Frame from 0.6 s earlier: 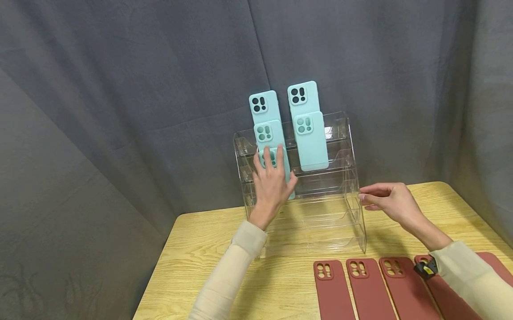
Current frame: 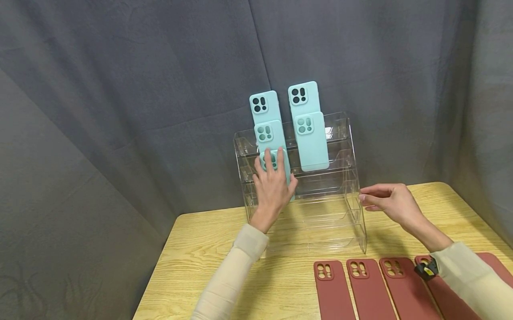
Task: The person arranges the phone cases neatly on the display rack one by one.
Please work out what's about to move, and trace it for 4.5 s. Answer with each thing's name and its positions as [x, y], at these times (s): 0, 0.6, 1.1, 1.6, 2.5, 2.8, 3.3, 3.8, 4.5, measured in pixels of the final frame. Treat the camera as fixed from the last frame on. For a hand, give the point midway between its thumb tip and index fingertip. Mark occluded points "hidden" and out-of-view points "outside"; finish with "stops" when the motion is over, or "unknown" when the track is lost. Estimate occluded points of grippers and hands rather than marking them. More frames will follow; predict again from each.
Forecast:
left hand: [286, 160] [279, 159] [252, 163] [245, 176] [242, 187] [243, 192] stops
right hand: [356, 192] [356, 192] [359, 194] [343, 219] [322, 258] [319, 265] [318, 270] [317, 271] [310, 275]

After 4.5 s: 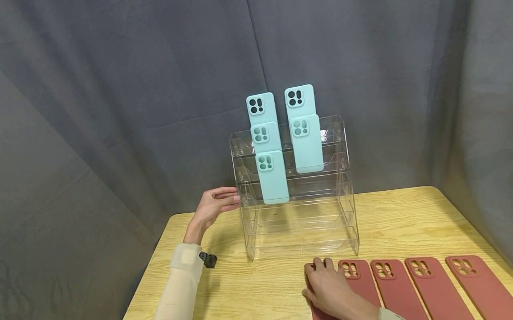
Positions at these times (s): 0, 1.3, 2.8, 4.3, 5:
red phone case: [326, 297] [320, 284] [311, 178] [309, 172] [310, 173]
right hand: [303, 275] [296, 254] [295, 162] [293, 160] [294, 169]

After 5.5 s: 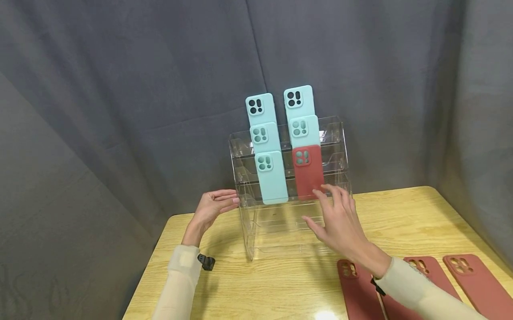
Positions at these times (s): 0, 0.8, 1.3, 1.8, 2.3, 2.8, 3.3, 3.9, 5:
red phone case: [361, 293] [361, 293] [360, 294] [360, 293] [356, 294] [351, 293] [329, 271] [307, 234] [276, 198]
right hand: [306, 203] [327, 264] [330, 270] [331, 269] [328, 270] [328, 271] [306, 239] [289, 207] [262, 181]

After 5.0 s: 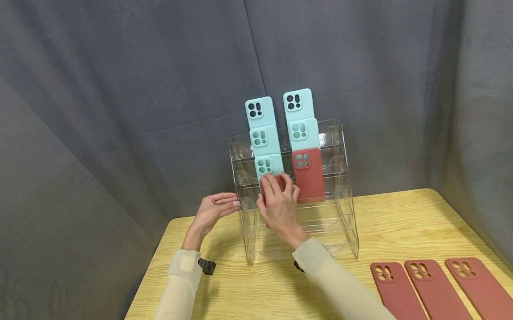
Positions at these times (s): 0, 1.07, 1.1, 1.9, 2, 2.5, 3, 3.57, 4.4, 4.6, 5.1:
red phone case: [399, 296] [399, 296] [399, 296] [399, 296] [399, 296] [399, 296] [399, 296] [397, 298] [396, 297] [394, 296] [384, 286]
right hand: [262, 184] [261, 190] [261, 190] [271, 193] [278, 194] [323, 223] [352, 248] [364, 265] [363, 268] [363, 265] [354, 248]

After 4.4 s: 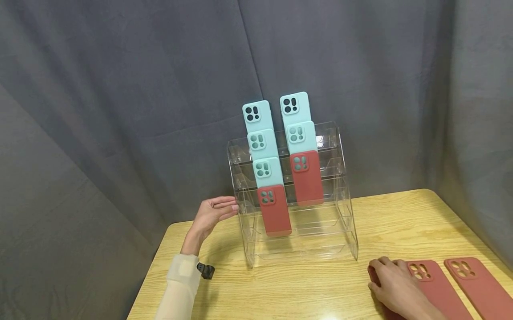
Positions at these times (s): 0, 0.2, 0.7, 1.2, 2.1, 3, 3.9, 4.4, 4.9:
red phone case: [396, 298] [394, 297] [384, 287] [353, 248] [311, 197] [311, 202] stops
right hand: [363, 269] [363, 267] [353, 250] [328, 218] [296, 177] [294, 185] [294, 189] [295, 190] [321, 207]

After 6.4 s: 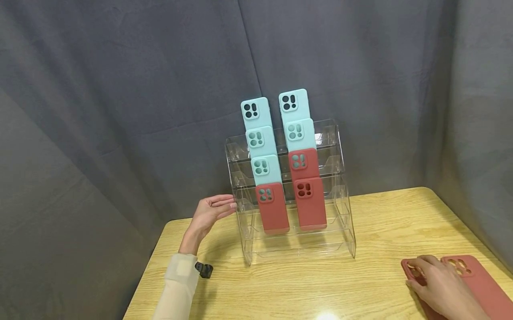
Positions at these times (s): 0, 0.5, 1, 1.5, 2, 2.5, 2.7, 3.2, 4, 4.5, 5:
red phone case: [434, 294] [433, 294] [403, 284] [351, 252] [311, 232] [278, 223] [276, 224] [274, 231] [275, 235] stops
right hand: [399, 266] [395, 262] [369, 247] [329, 221] [293, 209] [264, 204] [262, 205] [259, 212] [260, 215] [291, 216] [365, 235]

